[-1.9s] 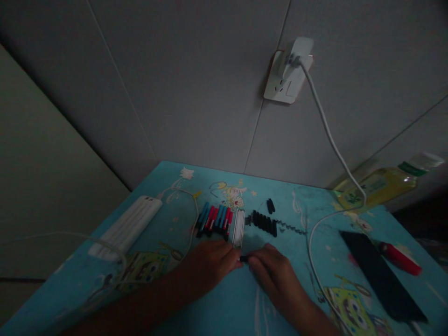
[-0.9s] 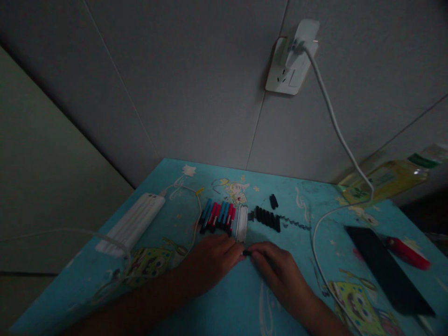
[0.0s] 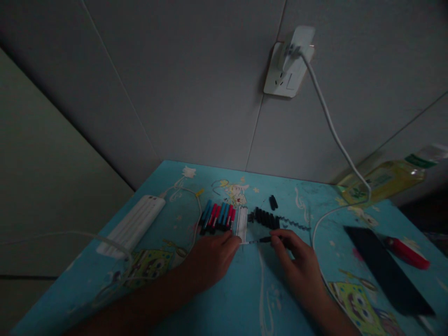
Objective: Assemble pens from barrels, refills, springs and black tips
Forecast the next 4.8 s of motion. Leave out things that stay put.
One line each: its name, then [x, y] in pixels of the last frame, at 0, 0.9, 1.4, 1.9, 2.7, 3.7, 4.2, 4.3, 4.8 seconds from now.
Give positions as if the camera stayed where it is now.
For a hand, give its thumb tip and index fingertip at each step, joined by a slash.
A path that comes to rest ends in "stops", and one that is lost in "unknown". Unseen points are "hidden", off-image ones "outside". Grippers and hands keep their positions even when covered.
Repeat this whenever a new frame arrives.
white pen barrel with black end: hidden hidden hidden hidden hidden hidden [233, 240] [232, 242] [237, 231]
black pen tip: [265, 240] [264, 199] [269, 202] stops
white pen refill: [247, 243] [250, 227] [245, 218] [248, 220] [239, 218] hidden hidden hidden hidden
left hand: [236, 248]/[238, 248] [224, 244]/[248, 228] [222, 238]/[242, 220] [226, 237]/[244, 219] [231, 230]/[238, 218] [233, 236]/[238, 234] [231, 242]/[240, 222] [232, 246]/[237, 222] [234, 234]/[234, 226]
right hand: [274, 240]/[270, 236] [269, 208]/[265, 207] [254, 217]/[248, 218] [258, 215]/[254, 221] [259, 220]/[259, 225] [247, 220]/[240, 217] [243, 248]/[234, 236] [241, 255]/[234, 239] [253, 236]/[247, 236]

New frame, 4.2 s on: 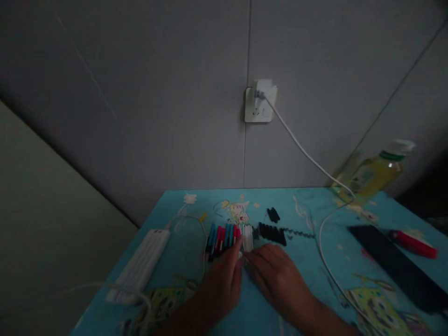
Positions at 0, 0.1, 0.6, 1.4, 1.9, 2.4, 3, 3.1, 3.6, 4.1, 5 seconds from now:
white pen barrel with black end: [240, 261] [244, 263] [252, 250] [237, 243] [237, 250] [241, 254] [228, 236] [218, 232] [211, 226] [213, 227] [208, 229]
left hand: [238, 264]/[244, 241] [240, 268]/[241, 242] [239, 255]/[239, 246] [225, 241]/[220, 232] [232, 247]/[228, 238] [237, 250]/[233, 244] [222, 243]/[225, 238] [214, 236]/[218, 231] [204, 245]/[214, 241] [202, 247]/[213, 237] [198, 257]/[210, 240]
right hand: [251, 269]/[240, 257] [249, 276]/[240, 261] [257, 254]/[252, 255] [253, 257]/[246, 256] [252, 206]/[248, 205] [256, 213]/[250, 208] [262, 263]/[253, 258] [267, 259]/[258, 256] [268, 261]/[261, 261] stops

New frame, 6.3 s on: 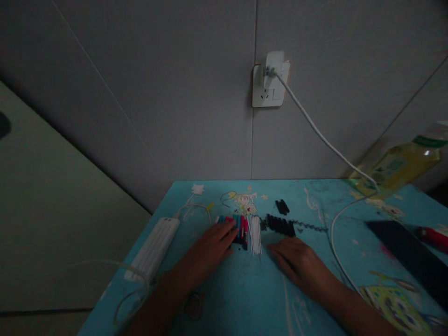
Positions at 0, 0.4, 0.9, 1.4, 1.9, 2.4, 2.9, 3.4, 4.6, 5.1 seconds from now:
blue pen barrel with black end: [239, 224] [239, 224] [239, 224] [239, 224] [239, 224] [239, 224] [235, 243] [234, 246] [236, 240] [236, 241]
left hand: [229, 246]/[241, 230] [231, 245]/[244, 235] [245, 256]/[251, 242] [247, 255]/[250, 244] [232, 257]/[237, 225] [234, 248]/[239, 225] [262, 295]/[246, 291] [259, 300]/[244, 298] [241, 260]/[233, 261] [234, 256]/[231, 258]
right hand: [275, 256]/[268, 255] [275, 256]/[267, 254] [274, 257]/[267, 255] [274, 257]/[267, 256] [274, 257]/[267, 257] [274, 258]/[267, 257] [280, 269]/[282, 284] [284, 271]/[286, 286] stops

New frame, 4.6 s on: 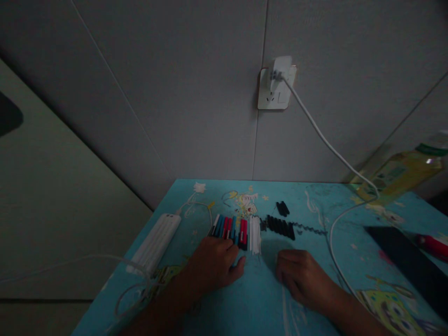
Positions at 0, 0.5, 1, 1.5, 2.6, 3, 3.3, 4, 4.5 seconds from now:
blue pen barrel with black end: [237, 239] [236, 239] [237, 239] [257, 257] [265, 263] [267, 262] [263, 267] [232, 251] [247, 260]
black pen tip: hidden hidden hidden [269, 256] [277, 262] [280, 264] [277, 269] [288, 244] hidden
left hand: [241, 259]/[233, 260] [234, 254]/[231, 257] [234, 259]/[231, 257] [247, 267]/[243, 267] [250, 264]/[253, 257] [253, 270]/[256, 263] [258, 275]/[259, 269] [240, 252]/[251, 240] [248, 262]/[255, 257]
right hand: [282, 271]/[282, 284] [282, 271]/[282, 285] [283, 272]/[283, 285] [280, 269]/[268, 265] [267, 275]/[264, 273] [272, 269]/[265, 262] [269, 276]/[265, 270] [273, 236]/[268, 234] [259, 197]/[259, 197]

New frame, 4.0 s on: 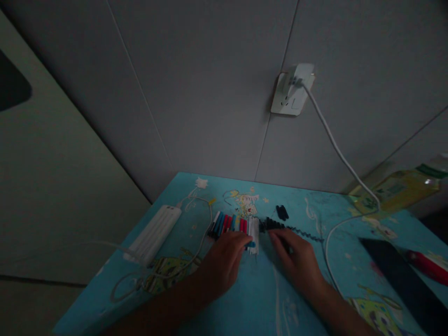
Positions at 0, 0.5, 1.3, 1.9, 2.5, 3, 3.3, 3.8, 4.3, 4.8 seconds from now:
blue pen barrel with black end: [249, 245] [250, 257] [262, 242] [258, 250] [254, 243] [253, 244] hidden hidden hidden hidden
white pen refill: hidden hidden hidden hidden [260, 246] [258, 244] [259, 240] [262, 240] [260, 235] [260, 232]
left hand: [240, 249]/[252, 238] [246, 260]/[253, 255] [260, 246]/[264, 237] [256, 253]/[259, 251] [255, 246]/[257, 243] [253, 249]/[256, 244] [251, 249]/[258, 247] [258, 256]/[258, 253] [256, 253]/[255, 257] [255, 252]/[254, 255]
right hand: [273, 237]/[267, 235] [260, 197]/[259, 198] [273, 249]/[265, 243] [269, 257]/[259, 243] [268, 252]/[258, 242] [257, 262]/[256, 264] [261, 258]/[257, 260] [271, 257]/[267, 259] [267, 253]/[259, 246] [266, 256]/[261, 256]

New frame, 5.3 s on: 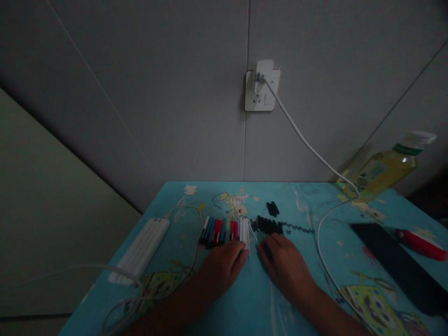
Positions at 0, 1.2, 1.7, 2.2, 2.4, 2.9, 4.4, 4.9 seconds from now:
blue pen barrel with black end: hidden hidden [245, 251] [246, 252] [246, 254] [239, 252] [238, 255] [241, 259]
white pen refill: [254, 234] [255, 233] [258, 235] [258, 230] [256, 230] [242, 237] [245, 236] [240, 241]
left hand: [246, 255]/[247, 253] [248, 252]/[247, 250] [245, 251]/[248, 249] [243, 255]/[252, 249] [247, 258]/[253, 252] [249, 253]/[248, 248] [249, 255]/[246, 252] [252, 258]/[254, 263]
right hand: [263, 247]/[264, 252] [269, 244]/[269, 249] [270, 243]/[270, 249] [270, 240]/[268, 245] [267, 241]/[262, 237] [257, 254]/[249, 252] [259, 252]/[256, 253] [257, 258]/[249, 254]

